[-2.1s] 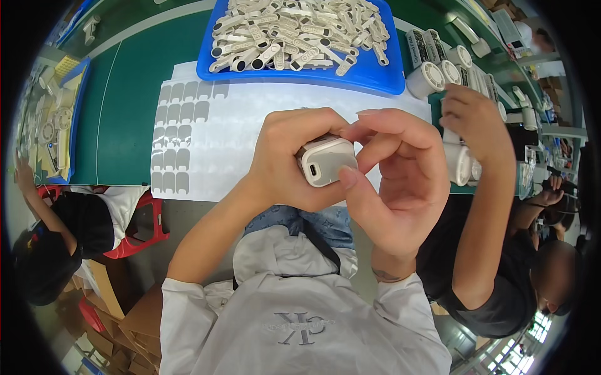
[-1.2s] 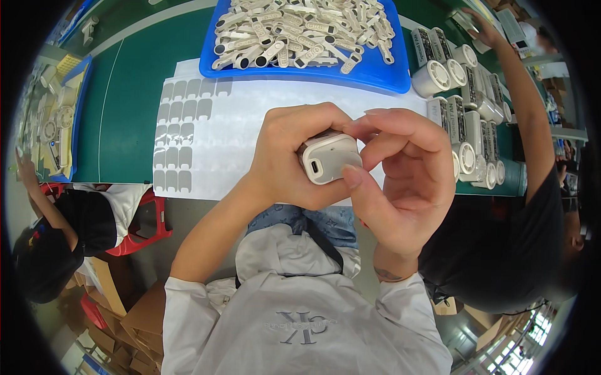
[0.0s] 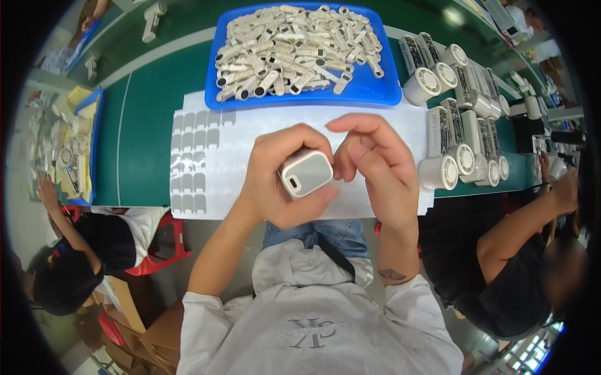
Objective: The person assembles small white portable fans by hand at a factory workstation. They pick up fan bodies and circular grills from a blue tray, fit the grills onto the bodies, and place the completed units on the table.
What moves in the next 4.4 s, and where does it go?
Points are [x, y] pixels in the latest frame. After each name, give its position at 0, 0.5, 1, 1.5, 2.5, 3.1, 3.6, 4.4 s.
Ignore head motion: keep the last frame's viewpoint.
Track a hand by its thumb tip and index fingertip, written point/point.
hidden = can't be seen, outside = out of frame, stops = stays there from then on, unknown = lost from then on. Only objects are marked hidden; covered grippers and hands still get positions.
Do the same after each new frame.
white handheld fan: [305, 172] outside outside outside outside outside outside hidden
white handheld fan: [438, 157] [438, 157] [438, 157] [438, 157] [382, 119] [360, 135] [348, 141] [346, 138]
small white plate with black dot: hidden hidden hidden hidden [286, 69] [385, 134] [363, 129] [356, 133]
gray sticker: [310, 172] outside outside hidden hidden hidden hidden hidden
left hand: [330, 188]/[322, 167] outside [291, 9]/[287, 0] outside [294, 69]/[293, 60] [383, 155]/[384, 118] [334, 151]/[343, 120] [338, 145]/[345, 121]
right hand: [350, 154]/[333, 127] [350, 174]/[351, 153] [340, 179]/[337, 160] [408, 176]/[425, 154] [310, 160]/[319, 126] [396, 146]/[393, 128] [377, 141]/[372, 127] [374, 146]/[367, 132]

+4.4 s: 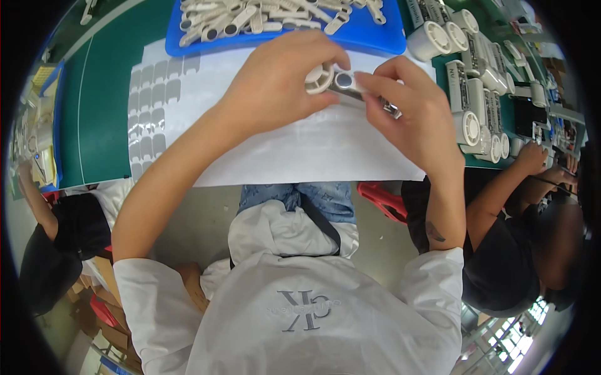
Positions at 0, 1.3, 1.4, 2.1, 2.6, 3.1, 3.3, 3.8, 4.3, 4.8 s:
white handheld fan: [338, 87] [330, 77] [330, 76] [341, 97] [333, 100] [337, 94] [329, 92] [80, 172] [92, 167] [101, 146]
small white plate with black dot: [351, 82] [348, 74] [347, 74] [337, 99] [337, 112] [332, 105] [327, 103] hidden hidden hidden
left hand: [326, 96]/[338, 68] [332, 89]/[344, 60] [334, 89]/[344, 61] [321, 100]/[335, 82] [327, 116]/[336, 79] [327, 110]/[332, 78] [321, 106]/[323, 69] [58, 145]/[67, 124] [90, 142]/[99, 122] [137, 132]/[121, 107]
right hand: [372, 99]/[365, 81] [362, 86]/[358, 69] [363, 86]/[357, 68] [351, 102]/[358, 70] [336, 121]/[341, 79] [336, 116]/[341, 80] [339, 113]/[347, 67] [189, 111]/[183, 94] [192, 93]/[184, 82] [211, 81]/[213, 66]

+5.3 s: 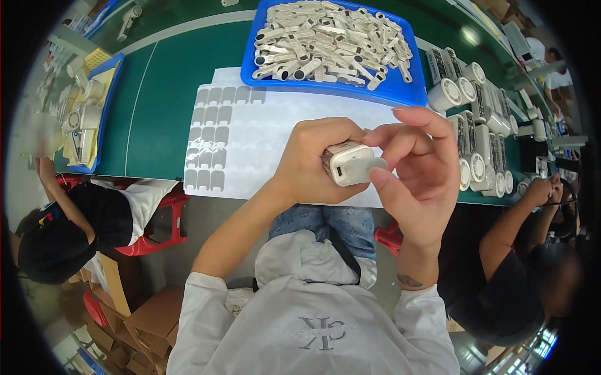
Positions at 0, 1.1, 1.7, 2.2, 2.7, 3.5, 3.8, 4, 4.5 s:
white handheld fan: [348, 163] [344, 164] [344, 164] [344, 163] [344, 163] [346, 162] [348, 158] [346, 155] [390, 141]
gray sticker: [363, 170] [356, 167] [356, 166] [357, 165] [354, 164] [352, 161] [354, 157] [352, 156] [382, 140]
left hand: [366, 177]/[358, 152] [366, 175]/[355, 149] [367, 175]/[356, 149] [368, 175]/[357, 150] [366, 174]/[355, 148] [363, 171]/[357, 145] [363, 171]/[355, 144] [363, 170]/[354, 143] [371, 168]/[379, 127]
right hand: [369, 174]/[394, 108] [361, 180]/[370, 117] [361, 177]/[374, 113] [362, 176]/[374, 114] [361, 177]/[371, 115] [359, 171]/[365, 118] [365, 170]/[359, 125] [365, 159]/[359, 119] [410, 111]/[388, 110]

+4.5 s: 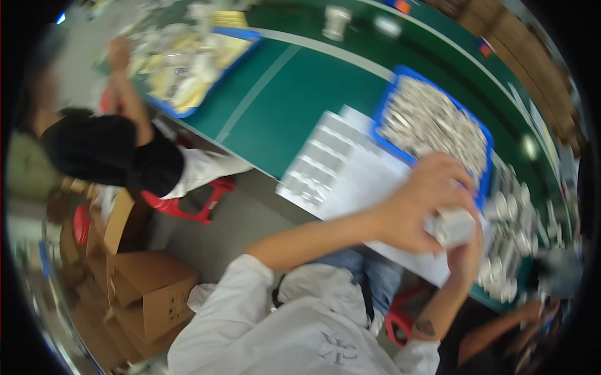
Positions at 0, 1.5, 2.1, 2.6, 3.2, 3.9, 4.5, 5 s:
white handheld fan: [451, 227] [487, 95] stops
white handheld fan: hidden [511, 204] [525, 177] [448, 213] [427, 208] stops
small white plate with black dot: hidden hidden hidden hidden [444, 160] [444, 180] [442, 201] [430, 204]
left hand: [441, 242]/[461, 219] [310, 86]/[302, 80] [279, 24]/[253, 13] [416, 238]/[447, 206] [386, 212]/[409, 184] [402, 210]/[419, 187] [399, 202]/[413, 191] [401, 204]/[415, 190]
right hand: [472, 211]/[458, 205] [496, 178]/[507, 181] [518, 183]/[526, 175] [460, 186]/[456, 176] [446, 164]/[446, 160] [439, 200]/[437, 187] [438, 211]/[443, 198] [436, 216]/[436, 202]

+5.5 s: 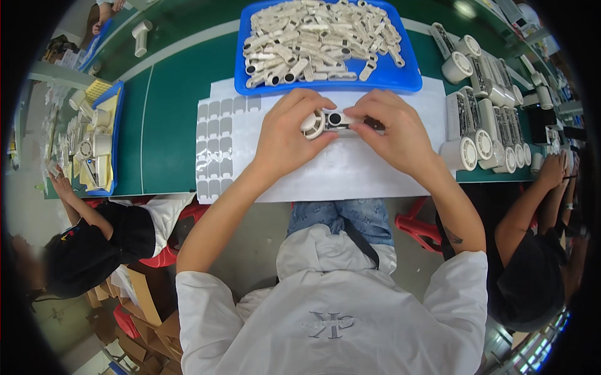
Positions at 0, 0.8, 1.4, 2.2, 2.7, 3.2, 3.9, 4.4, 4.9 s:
white handheld fan: [329, 124] [334, 129] [344, 144] [343, 140] [341, 139] [335, 240] [343, 209] [344, 192] hidden
small white plate with black dot: [343, 119] [348, 126] [343, 154] [341, 150] [340, 148] [355, 241] hidden hidden hidden
left hand: [329, 134]/[330, 108] [332, 136]/[339, 120] [332, 159]/[339, 130] [339, 154]/[336, 123] [335, 152]/[333, 124] [316, 241]/[313, 206] [339, 181]/[333, 180] [333, 160]/[328, 149] [328, 151]/[323, 141]
right hand: [361, 126]/[353, 114] [358, 134]/[350, 110] [352, 159]/[345, 125] [350, 156]/[345, 124] [352, 153]/[346, 125] [370, 245]/[356, 222] [366, 208]/[350, 203] [357, 176]/[345, 179] [359, 166]/[344, 166]

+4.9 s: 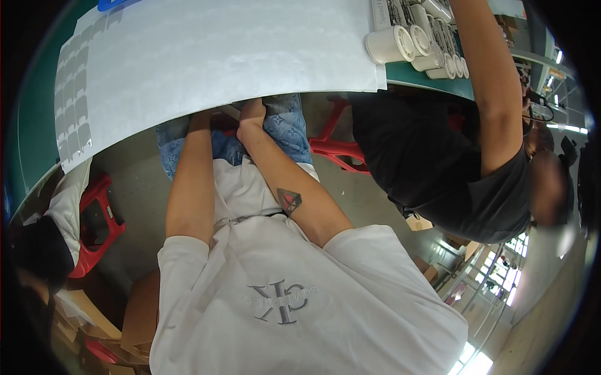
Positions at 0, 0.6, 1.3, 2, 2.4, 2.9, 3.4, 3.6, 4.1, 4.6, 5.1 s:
white handheld fan: hidden hidden [242, 166] [231, 18] [236, 19] [234, 21] [240, 18] [247, 12] [247, 15] [240, 16] [238, 17]
small white plate with black dot: hidden hidden [262, 169] [240, 31] [241, 30] [239, 32] [241, 28] [243, 23] [241, 27] [235, 27] [234, 28]
left hand: [222, 78]/[215, 69] [206, 82]/[198, 74] [238, 176]/[215, 137] [215, 42]/outside [232, 38]/outside [224, 41]/outside [230, 34]/outside [231, 24]/outside [233, 35]/[235, 2] [224, 39]/[231, 1] [223, 37]/[233, 2]
right hand: [259, 85]/[241, 90] [245, 82]/[232, 84] [275, 170]/[250, 147] [263, 40]/[262, 2] [262, 39]/outside [255, 40]/outside [252, 37]/outside [256, 33]/outside stops

